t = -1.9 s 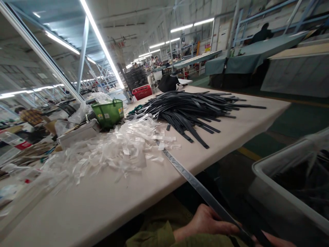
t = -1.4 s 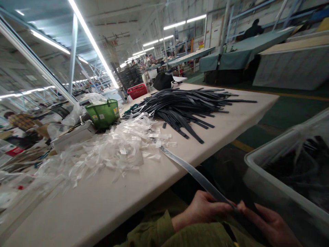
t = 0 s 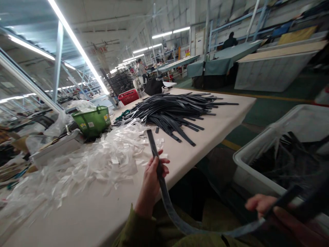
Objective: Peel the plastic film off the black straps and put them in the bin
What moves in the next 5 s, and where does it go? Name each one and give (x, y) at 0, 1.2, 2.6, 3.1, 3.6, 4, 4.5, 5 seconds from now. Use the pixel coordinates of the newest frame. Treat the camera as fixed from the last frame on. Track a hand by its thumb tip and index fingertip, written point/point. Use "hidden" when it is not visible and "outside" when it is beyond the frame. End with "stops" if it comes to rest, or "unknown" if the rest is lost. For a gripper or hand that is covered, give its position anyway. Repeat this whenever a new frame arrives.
black strap: (194, 231) (209, 219) (307, 164) hidden hidden hidden hidden hidden
clear plastic sleeve: (185, 228) (201, 223) (307, 185) hidden hidden hidden hidden hidden
black strap: (313, 204) (257, 162) (302, 229) (266, 201) (227, 171) (187, 185) (183, 185) (181, 184)
left hand: (157, 156)/(160, 152) (211, 189)/(213, 182) unknown
right hand: (269, 201)/(258, 211) (228, 167)/(216, 165) (309, 164)/(310, 163) unknown

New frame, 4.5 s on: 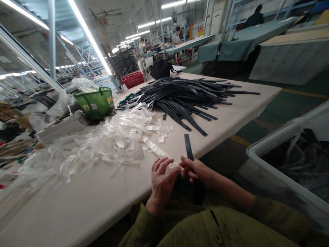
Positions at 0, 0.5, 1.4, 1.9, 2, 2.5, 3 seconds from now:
black strap: (195, 175) (193, 174) (199, 184) stops
left hand: (175, 170)/(180, 169) (176, 170)/(178, 173) (178, 155)/(179, 157) (178, 160)/(179, 163) (178, 160)/(180, 163) (178, 159)/(180, 161) (183, 163)/(186, 165)
right hand: (180, 159)/(179, 171) (174, 163)/(177, 170) (194, 186)/(199, 199) (194, 185)/(200, 202) (195, 186)/(201, 203) (195, 188)/(202, 204) (195, 189)/(203, 213)

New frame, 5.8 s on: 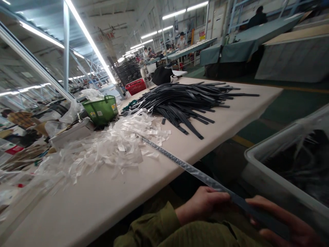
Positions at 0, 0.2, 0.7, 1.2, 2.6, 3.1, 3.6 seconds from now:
black strap: (208, 180) (207, 182) (198, 198) (205, 212) outside hidden hidden
clear plastic sleeve: (177, 161) (182, 163) (194, 194) (198, 213) hidden hidden hidden
left hand: (231, 196)/(233, 200) (227, 200)/(229, 203) (152, 142)/(155, 140) (200, 171)/(205, 172) unknown
right hand: (254, 224)/(247, 201) (237, 214)/(226, 204) (243, 202)/(237, 207) (222, 146)/(208, 149) (309, 161)/(308, 161) unknown

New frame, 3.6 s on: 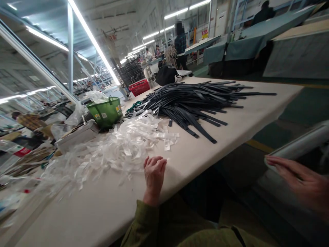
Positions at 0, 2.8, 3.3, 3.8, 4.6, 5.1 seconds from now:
black strap: hidden (207, 164) (225, 186) (232, 191) (246, 201) (248, 209)
clear plastic sleeve: hidden (179, 159) (183, 162) (193, 170) (172, 162) (174, 163)
bunch of black straps: hidden (216, 178) (237, 198) (265, 208) outside (324, 245)
left hand: (165, 163)/(167, 163) (207, 163)/(211, 163) (214, 168)/(217, 169) (251, 215)/(254, 218) (192, 164)/(191, 167) (196, 167)/(195, 169)

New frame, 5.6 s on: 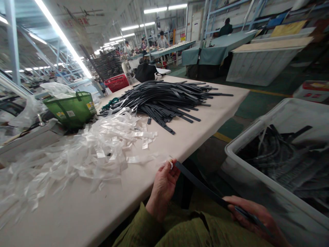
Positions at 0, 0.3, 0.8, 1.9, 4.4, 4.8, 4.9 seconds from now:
black strap: (211, 193) (210, 194) (209, 192) (208, 193) (199, 179) (202, 181) (199, 178)
clear plastic sleeve: (149, 159) (149, 156) (149, 156) (149, 156) (179, 156) (182, 157) (182, 158)
bunch of black straps: (252, 219) (246, 217) (241, 212) (240, 217) hidden hidden (233, 200)
left hand: (170, 162)/(170, 164) (166, 160)/(168, 164) (168, 160)/(169, 164) (169, 162)/(171, 163) (220, 196)/(218, 197) (227, 200)/(223, 201) (223, 196)/(222, 197)
right hand: (229, 210)/(222, 201) (228, 209)/(222, 203) (225, 204)/(219, 198) (227, 207)/(218, 197) unknown

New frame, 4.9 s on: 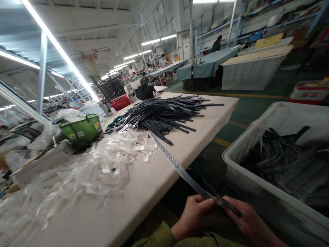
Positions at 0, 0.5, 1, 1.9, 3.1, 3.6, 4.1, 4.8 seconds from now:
black strap: (196, 187) (193, 183) (191, 207) (212, 193) (294, 156) hidden hidden hidden
clear plastic sleeve: (179, 168) (175, 162) (183, 193) (212, 213) (288, 170) hidden hidden hidden
bunch of black straps: (231, 208) (224, 241) (252, 243) (232, 178) (300, 213) hidden hidden (180, 178)
left hand: (218, 202)/(219, 205) (208, 197)/(213, 199) (158, 142)/(162, 140) (216, 188)/(218, 191) unknown
right hand: (221, 203)/(221, 209) (219, 211)/(208, 204) outside/(231, 243) (214, 180)/(209, 180) (294, 158)/(298, 162) unknown

